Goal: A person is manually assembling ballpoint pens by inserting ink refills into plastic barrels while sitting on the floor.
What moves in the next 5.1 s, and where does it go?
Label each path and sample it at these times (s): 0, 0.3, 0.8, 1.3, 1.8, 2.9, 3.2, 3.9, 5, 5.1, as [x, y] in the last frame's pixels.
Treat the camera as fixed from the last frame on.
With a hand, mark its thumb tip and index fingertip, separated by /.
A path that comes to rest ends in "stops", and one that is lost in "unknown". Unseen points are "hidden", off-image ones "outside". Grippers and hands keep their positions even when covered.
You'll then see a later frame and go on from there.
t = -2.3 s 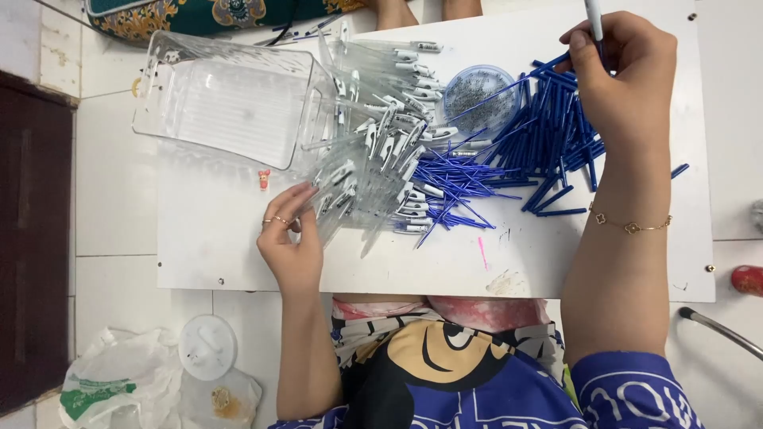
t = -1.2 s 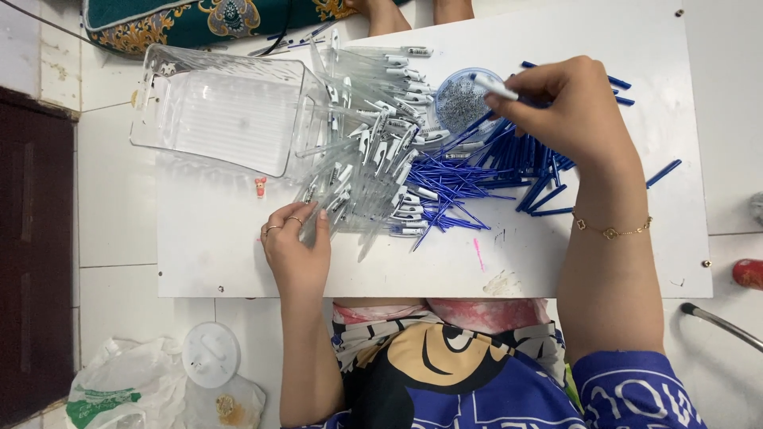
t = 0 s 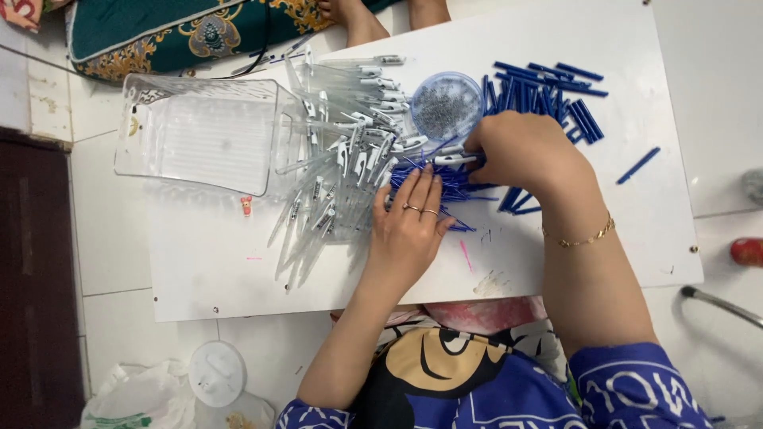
white and blue pen: [465, 158] [505, 142] [644, 23] [628, 43] [606, 85] stops
blue ink refill: hidden hidden hidden hidden hidden [449, 152] [454, 139] [461, 83] [451, 97] [448, 99]
left hand: [456, 215]/[439, 177] [449, 216]/[435, 179] [440, 231]/[427, 191] [407, 224]/[383, 185] [381, 187]/[366, 158] [436, 124]/[429, 124] [433, 119]/[430, 120] [411, 104]/[412, 101] stops
right hand: [478, 180]/[479, 156] [512, 165]/[517, 145] [576, 45]/[582, 39] [605, 51]/[626, 43] [527, 65]/[521, 61] [459, 156]/[453, 149] [477, 132]/[466, 125] [523, 71]/[517, 65] [511, 78]/[502, 76] [504, 83]/[491, 81]

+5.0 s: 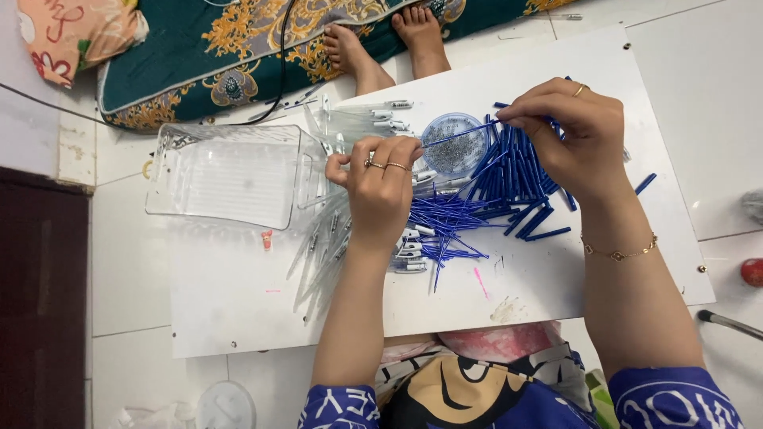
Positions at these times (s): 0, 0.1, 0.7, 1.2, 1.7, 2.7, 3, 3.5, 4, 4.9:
blue ink refill: [459, 135] [457, 137] [482, 120] [483, 122] [480, 126] [460, 140] [467, 119] [466, 143] [454, 139] [437, 138]
blue plastic pen tube: hidden hidden hidden hidden hidden hidden hidden [522, 115] [528, 134] [516, 109]
left hand: [414, 146]/[421, 143] [418, 145]/[424, 140] [409, 141]/[412, 134] [420, 144]/[421, 138] [420, 145]/[425, 140] [425, 153]/[432, 142] [422, 145]/[428, 122] [421, 151]/[432, 137] [412, 149]/[420, 134] [391, 153]/[405, 136]
right hand: [517, 117]/[508, 116] [510, 121]/[498, 120] [536, 108]/[535, 103] [536, 106]/[536, 101] [535, 110]/[531, 106] [498, 135]/[493, 129] [524, 107]/[522, 94] [517, 118]/[522, 113] [492, 142]/[485, 131] [509, 104]/[512, 105]

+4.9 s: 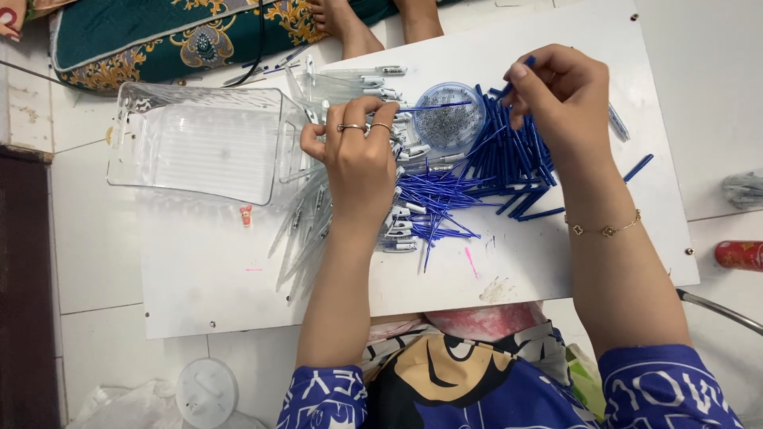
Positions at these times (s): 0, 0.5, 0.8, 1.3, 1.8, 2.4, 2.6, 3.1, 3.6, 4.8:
blue ink refill: [432, 107] [433, 101] [431, 104] [427, 100] [431, 102] [442, 83] [442, 85] [443, 89] [443, 92] [452, 100]
blue plastic pen tube: [516, 77] [497, 86] [490, 92] [484, 92] [494, 88] [510, 77] [509, 79] [509, 81] [507, 83] [507, 89]
clear pen barrel with white clip: hidden hidden hidden hidden hidden hidden hidden hidden [342, 137] [371, 113]
left hand: [381, 122]/[398, 104] [375, 121]/[390, 100] [374, 120]/[388, 100] [371, 123]/[387, 101] [403, 115]/[398, 80] [367, 131]/[377, 108] [366, 129]/[373, 110] [348, 136]/[365, 112] [369, 164]/[360, 155] [371, 125]/[387, 105]
right hand: [510, 71]/[513, 72] [498, 80]/[503, 76] [492, 86]/[497, 82] [485, 90]/[493, 88] [495, 85]/[497, 80] [522, 72]/[520, 71] [519, 73]/[518, 71] [521, 75]/[518, 72] [517, 75]/[516, 75] [519, 79]/[517, 78]

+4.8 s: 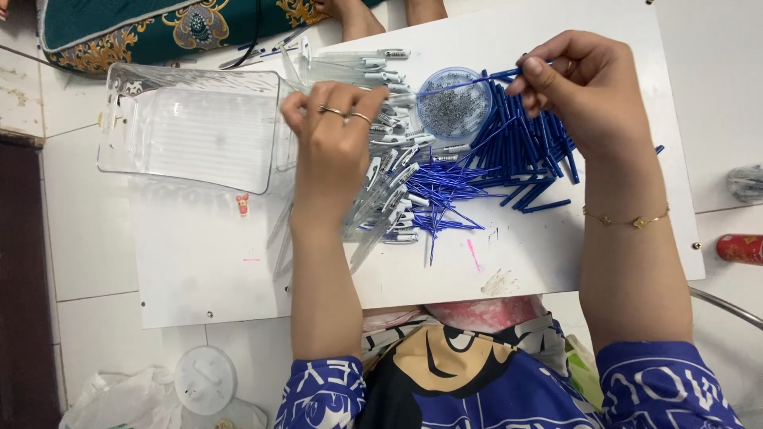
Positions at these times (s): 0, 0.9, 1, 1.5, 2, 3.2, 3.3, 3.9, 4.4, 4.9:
clear pen barrel with white clip: [372, 95] [244, 103] [243, 105] [237, 121] stops
blue ink refill: hidden hidden hidden hidden [427, 146] [400, 119] [391, 108] [399, 105] stops
left hand: [371, 111]/[388, 88] [243, 108]/[241, 86] [242, 133]/[235, 123] [386, 110]/[380, 107] [426, 135]/[423, 127] [390, 104]/[384, 103] [368, 93]/[359, 90] stops
right hand: [526, 62]/[525, 61] [486, 83]/[486, 80] [499, 77]/[496, 70] [466, 123]/[449, 101] [463, 116]/[452, 104] [460, 103]/[464, 99] [458, 99]/[461, 98] [466, 97]/[465, 94] [468, 97]/[479, 100] [465, 102]/[473, 101]

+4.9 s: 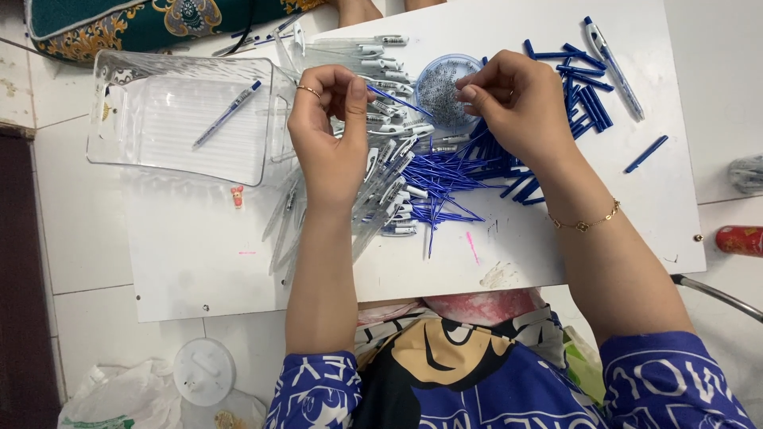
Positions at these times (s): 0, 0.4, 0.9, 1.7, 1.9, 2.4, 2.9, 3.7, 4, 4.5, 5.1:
blue ink refill: [395, 98] [395, 99] [396, 101] [383, 90] [385, 92] [386, 93] [403, 103] [412, 102] [415, 103] [418, 88] [413, 79]
left hand: [366, 82]/[358, 82] [367, 82]/[357, 81] [368, 82]/[359, 81] [341, 79]/[336, 79] [341, 82]/[334, 79] [344, 83]/[336, 82] [379, 88]/[371, 83] [433, 123]/[434, 119] [434, 125]/[435, 119] [434, 119]/[431, 113] [425, 112]/[422, 108]
right hand: [466, 93]/[474, 92] [468, 101]/[469, 96] [470, 87]/[480, 82] [453, 110]/[458, 96] [450, 106]/[451, 99] [454, 103]/[455, 95] [444, 118]/[451, 107] [504, 82]/[504, 75] [532, 89]/[538, 70] [520, 104]/[521, 93] [521, 124]/[520, 105]

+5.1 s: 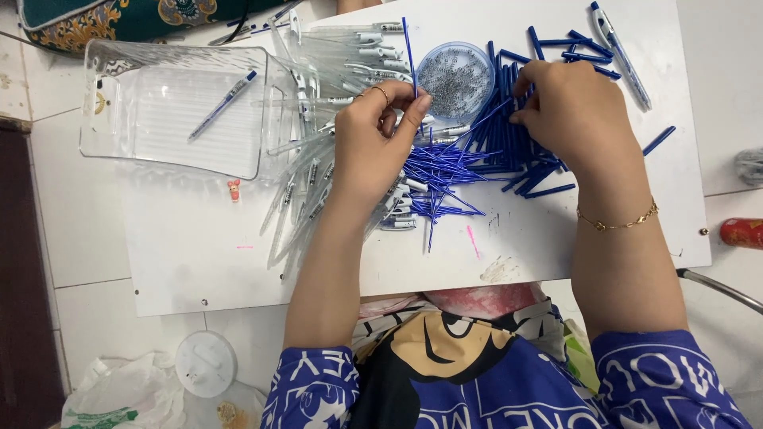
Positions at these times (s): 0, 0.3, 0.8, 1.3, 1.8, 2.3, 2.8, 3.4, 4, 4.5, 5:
blue ink refill: [412, 69] [414, 69] [414, 69] [404, 65] [405, 64] [394, 65] [398, 65] [398, 66] [401, 64] [423, 77] [434, 78]
left hand: [425, 104]/[422, 99] [427, 102]/[425, 99] [425, 105]/[424, 100] [416, 101]/[414, 96] [417, 98]/[415, 95] [414, 93]/[409, 90] [415, 93]/[411, 90] [416, 93]/[412, 90] [419, 92]/[415, 90] [431, 107]/[430, 102] [442, 112]/[436, 109]
right hand: [525, 115]/[524, 95] [530, 103]/[519, 97] [528, 89]/[503, 79] [438, 106]/[431, 99] [440, 112]/[439, 106] [461, 76]/[464, 69] [463, 77]/[466, 75] [459, 71]/[470, 84] [460, 66]/[469, 89] [450, 84]/[457, 94] [444, 93]/[451, 98]

